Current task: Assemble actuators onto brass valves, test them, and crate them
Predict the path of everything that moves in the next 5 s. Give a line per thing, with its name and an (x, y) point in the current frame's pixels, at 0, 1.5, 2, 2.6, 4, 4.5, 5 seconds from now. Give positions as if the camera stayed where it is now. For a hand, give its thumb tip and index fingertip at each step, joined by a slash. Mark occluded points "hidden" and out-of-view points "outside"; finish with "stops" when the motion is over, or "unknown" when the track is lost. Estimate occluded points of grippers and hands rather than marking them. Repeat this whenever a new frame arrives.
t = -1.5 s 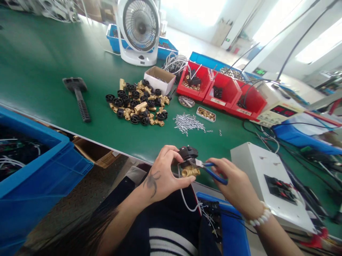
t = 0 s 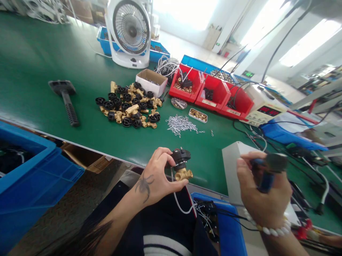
blue-handled pliers: (269, 171) (196, 171) (282, 164) (224, 162) (182, 173) (193, 165) (194, 174)
right hand: (231, 160)/(230, 155) (211, 167)/(202, 166) (232, 157)/(229, 152) (219, 160)/(213, 156) (200, 175)/(193, 165) (192, 174)/(189, 158) (188, 180)/(180, 161)

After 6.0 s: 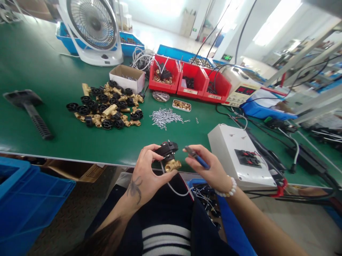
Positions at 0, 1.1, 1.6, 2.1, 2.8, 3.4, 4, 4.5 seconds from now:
black actuator with brass valve and grey cable: (169, 156) (186, 159) (275, 207) (310, 230) outside hidden hidden hidden
blue-handled pliers: (196, 156) (192, 145) hidden hidden hidden hidden hidden hidden
left hand: (172, 168)/(162, 160) (186, 173)/(178, 165) (280, 255)/(298, 217) outside/(302, 181) unknown
right hand: (186, 159)/(182, 152) (190, 150)/(195, 137) (311, 220)/(258, 154) outside/(279, 161) unknown

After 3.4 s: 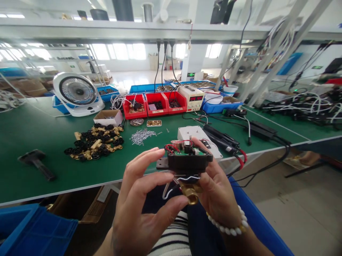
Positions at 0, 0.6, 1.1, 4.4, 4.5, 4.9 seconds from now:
black actuator with brass valve and grey cable: (185, 167) (192, 166) (184, 168) hidden hidden (146, 159)
blue-handled pliers: hidden hidden hidden (156, 155) (166, 143) (179, 138)
left hand: (179, 193)/(173, 177) (178, 196)/(167, 173) (185, 202)/(172, 159) unknown
right hand: (198, 169)/(191, 138) (206, 159)/(187, 153) (194, 170)/(192, 141) (163, 157)/(160, 149) (167, 152)/(161, 143) (171, 145)/(165, 138)

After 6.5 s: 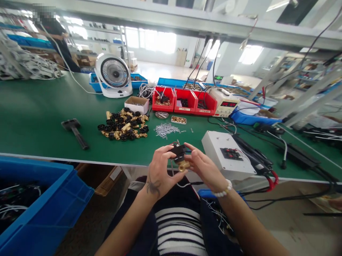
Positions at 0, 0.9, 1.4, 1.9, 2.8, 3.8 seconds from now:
black actuator with brass valve and grey cable: (180, 156) (186, 158) (183, 166) (177, 163) (164, 144) (164, 144)
left hand: (185, 169)/(176, 157) (181, 161)/(174, 144) (192, 172)/(177, 153) (182, 165)/(168, 150) (159, 141)/(161, 139) (160, 142)/(162, 141)
right hand: (187, 151)/(185, 143) (192, 159)/(193, 144) (213, 131)/(217, 132) (216, 133)/(215, 134) (217, 129)/(220, 137) (217, 131)/(218, 136)

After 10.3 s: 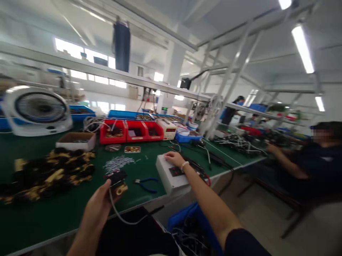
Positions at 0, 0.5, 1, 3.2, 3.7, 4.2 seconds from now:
black actuator with brass valve and grey cable: (117, 182) (127, 184) (115, 185) (59, 199) (50, 200) (38, 202)
left hand: (111, 182)/(115, 178) (114, 178)/(119, 178) (97, 182)/(109, 175) (11, 192)/(66, 177) unknown

